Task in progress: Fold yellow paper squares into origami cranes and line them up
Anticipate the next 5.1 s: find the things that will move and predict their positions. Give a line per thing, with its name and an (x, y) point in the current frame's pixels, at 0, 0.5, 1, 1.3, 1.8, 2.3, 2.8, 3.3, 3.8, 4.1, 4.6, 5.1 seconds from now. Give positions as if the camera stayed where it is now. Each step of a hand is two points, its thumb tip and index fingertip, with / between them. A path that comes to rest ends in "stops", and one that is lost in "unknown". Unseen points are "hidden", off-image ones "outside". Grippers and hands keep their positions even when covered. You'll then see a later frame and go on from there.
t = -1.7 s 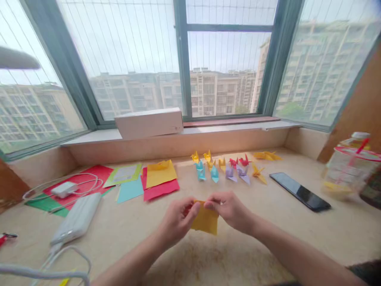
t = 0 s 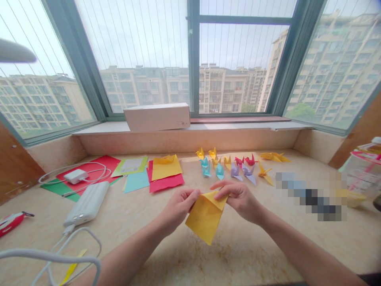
yellow origami paper: (207, 216) (203, 203) (212, 213) (214, 222) (213, 214) (214, 191) (206, 195) (206, 208) (205, 187) (208, 187) (215, 199) (203, 181)
left hand: (203, 190)/(206, 206) (201, 188)/(202, 195) (211, 200)/(209, 210) (213, 206)/(208, 220) (211, 201)/(208, 214) (198, 184)/(198, 196) (209, 198)/(208, 204) (203, 191)/(203, 198) (198, 184)/(195, 185) (201, 188)/(199, 192) (205, 194)/(203, 186) (200, 188)/(203, 191)
right hand: (220, 197)/(216, 200) (224, 183)/(218, 167) (213, 191)/(209, 190) (218, 184)/(215, 191) (228, 174)/(218, 177) (219, 190)/(216, 193) (213, 193)/(210, 178) (211, 201)/(210, 196) (211, 195)/(206, 183) (213, 191)/(210, 189) (212, 200)/(209, 195) (214, 195)/(210, 196)

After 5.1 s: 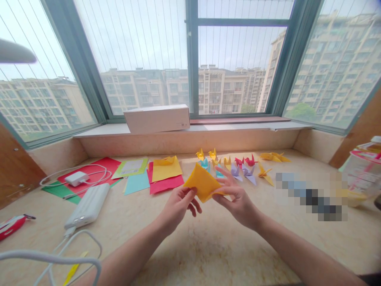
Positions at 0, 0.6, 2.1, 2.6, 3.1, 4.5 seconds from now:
yellow origami paper: (203, 183) (200, 185) (201, 190) (192, 179) (194, 182) (196, 178)
left hand: (200, 190)/(203, 192) (209, 200)/(210, 201) (208, 197)/(210, 203) (198, 185)/(199, 189) (202, 188)/(203, 195) (194, 187)/(195, 195)
right hand: (214, 196)/(210, 197) (214, 193)/(211, 194) (213, 189)/(210, 196) (215, 189)/(210, 195) (213, 186)/(211, 201) (209, 188)/(209, 195)

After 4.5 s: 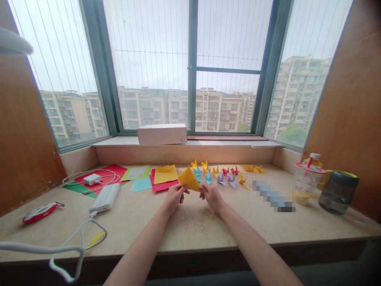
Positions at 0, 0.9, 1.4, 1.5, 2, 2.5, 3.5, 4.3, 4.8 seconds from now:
yellow origami paper: (189, 180) (192, 183) (193, 186) (193, 186) (187, 190) (190, 186) (194, 181) stops
left hand: (188, 185)/(188, 192) (190, 188)/(192, 195) (188, 190)/(191, 181) (186, 186)/(191, 181) (186, 184)/(184, 178) (187, 185)/(186, 182) (195, 189)/(197, 187) stops
right hand: (199, 187)/(199, 194) (199, 187)/(197, 192) (199, 189)/(202, 175) (197, 192)/(196, 180) (190, 200)/(185, 195) (195, 196)/(189, 192) (200, 185)/(201, 185) (198, 186)/(193, 183) (206, 178)/(200, 180)

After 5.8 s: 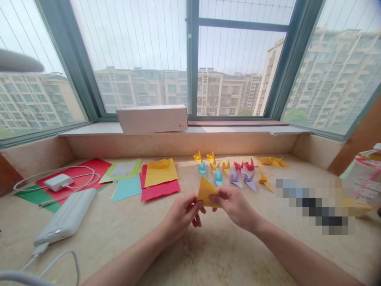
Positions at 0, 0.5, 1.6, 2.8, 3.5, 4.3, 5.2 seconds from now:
yellow origami paper: (207, 192) (205, 190) (201, 188) (202, 205) (204, 208) (204, 209) (206, 218)
left hand: (205, 203)/(204, 210) (202, 198)/(203, 210) (199, 196)/(198, 205) (204, 204)/(198, 203) (205, 206)/(204, 193) (206, 208)/(203, 187) (207, 218)/(203, 187)
right hand: (209, 197)/(210, 203) (213, 189)/(215, 203) (213, 192)/(207, 183) (203, 210)/(198, 192) (207, 203)/(199, 194) (210, 206)/(202, 198) (210, 211)/(205, 200)

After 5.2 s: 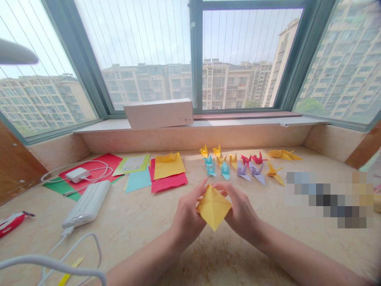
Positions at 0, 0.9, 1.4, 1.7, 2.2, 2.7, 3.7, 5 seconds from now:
yellow origami paper: (214, 207) (226, 211) (226, 212) (226, 212) (215, 199) (218, 199) (214, 195) (212, 199)
left hand: (214, 207)/(209, 179) (213, 193)/(217, 187) (216, 194)/(221, 192) (216, 194)/(221, 194) (205, 185)/(208, 186) (214, 193)/(213, 197) (209, 188)/(209, 193) (207, 187)/(210, 191)
right hand: (217, 201)/(213, 191) (218, 197)/(215, 194) (218, 198)/(214, 196) (215, 205)/(214, 196) (225, 184)/(213, 183) (221, 183)/(216, 188) (216, 188)/(210, 187) (217, 182)/(212, 191)

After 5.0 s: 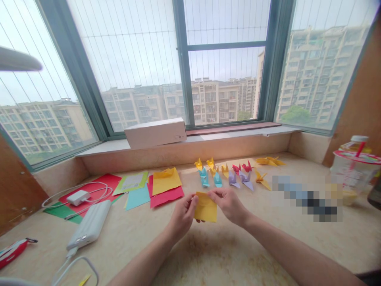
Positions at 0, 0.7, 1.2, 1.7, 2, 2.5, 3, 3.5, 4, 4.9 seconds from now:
yellow origami paper: (205, 207) (205, 203) (202, 189) (205, 189) (205, 189) (199, 195) (199, 205) (197, 199) (193, 192) (202, 196)
left hand: (200, 196)/(204, 201) (198, 196)/(198, 196) (196, 196)/(194, 194) (199, 200)/(199, 193) (197, 196)/(198, 193) (196, 195)/(191, 184) (198, 196)/(195, 186) (198, 198)/(190, 181) (192, 191)/(191, 189) (203, 204)/(205, 203)
right hand: (208, 191)/(205, 200) (214, 186)/(207, 188) (205, 203)/(204, 198) (208, 200)/(204, 197) (209, 198)/(206, 198) (209, 206)/(201, 200) (212, 199)/(204, 192) (210, 201)/(202, 198) (207, 216)/(194, 208) (212, 197)/(210, 200)

